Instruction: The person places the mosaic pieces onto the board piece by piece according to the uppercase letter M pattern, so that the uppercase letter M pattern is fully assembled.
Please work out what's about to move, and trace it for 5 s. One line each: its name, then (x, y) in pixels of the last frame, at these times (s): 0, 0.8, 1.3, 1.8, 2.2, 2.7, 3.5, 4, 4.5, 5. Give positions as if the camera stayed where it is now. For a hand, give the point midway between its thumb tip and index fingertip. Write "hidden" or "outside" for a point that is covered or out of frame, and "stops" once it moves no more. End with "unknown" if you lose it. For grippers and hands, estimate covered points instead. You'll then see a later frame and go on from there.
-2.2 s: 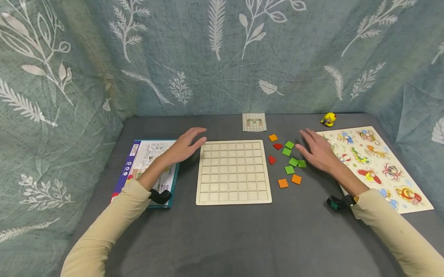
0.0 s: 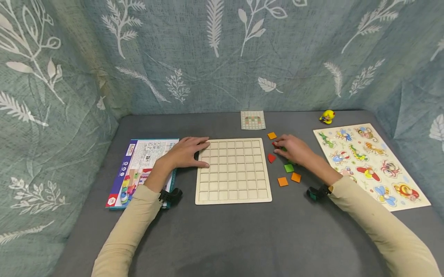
red quarter-circle tile: (275, 143) (274, 143) (271, 139) (229, 152) (219, 154) (216, 156) stops
right hand: (264, 149) (264, 149) (258, 143) (221, 156) (210, 156) (207, 158) (212, 162) (246, 157) (277, 148) (279, 143)

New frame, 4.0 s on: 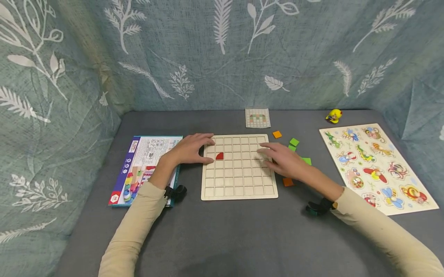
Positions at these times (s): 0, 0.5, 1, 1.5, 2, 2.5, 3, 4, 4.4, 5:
green square tile: (294, 142) (294, 142) (294, 142) (294, 142) (294, 142) (293, 142) (294, 142) (290, 137) (287, 136) (265, 139)
right hand: (251, 157) (283, 148) (285, 143) (283, 143) (281, 143) (281, 144) (282, 144) (278, 139) (275, 139) (254, 141)

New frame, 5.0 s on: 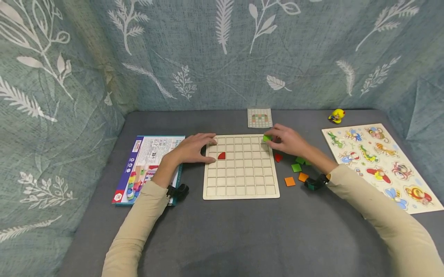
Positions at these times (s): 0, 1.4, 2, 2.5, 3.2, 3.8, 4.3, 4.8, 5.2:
green square tile: (267, 138) (230, 154) stops
right hand: (256, 141) (219, 154) (219, 156) (219, 156) (219, 156) (221, 157) (236, 161) (260, 137) (266, 130)

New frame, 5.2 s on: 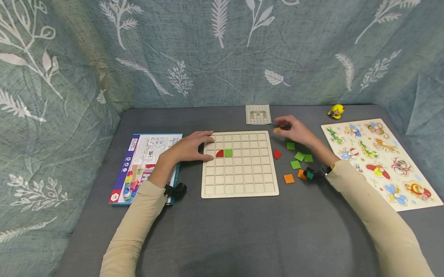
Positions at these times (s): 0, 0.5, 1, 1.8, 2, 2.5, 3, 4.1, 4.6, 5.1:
orange square tile: (277, 130) (277, 130) (278, 131) (278, 132) (278, 132) (276, 133) (276, 132) (275, 133) (268, 134) (241, 150)
right hand: (265, 126) (265, 127) (265, 131) (266, 132) (266, 132) (264, 133) (265, 133) (263, 133) (256, 136) (230, 151)

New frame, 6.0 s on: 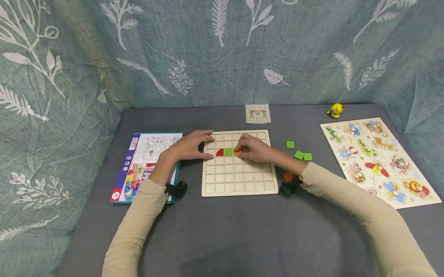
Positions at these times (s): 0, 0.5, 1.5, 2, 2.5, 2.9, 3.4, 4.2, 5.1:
right hand: (227, 154) (227, 154) (227, 156) (236, 147) (257, 144) (276, 141) (276, 144) stops

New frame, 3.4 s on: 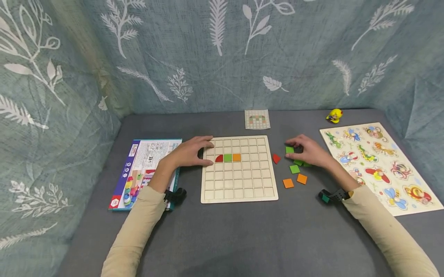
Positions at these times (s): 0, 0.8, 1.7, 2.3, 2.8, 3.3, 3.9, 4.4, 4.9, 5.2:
green square tile: (289, 150) (289, 151) (290, 150) (290, 148) (290, 146) (287, 146) (270, 148) (262, 152) (252, 154) (248, 155)
right hand: (275, 149) (276, 151) (277, 150) (278, 149) (278, 147) (275, 146) (258, 150) (250, 152) (240, 155) (236, 156)

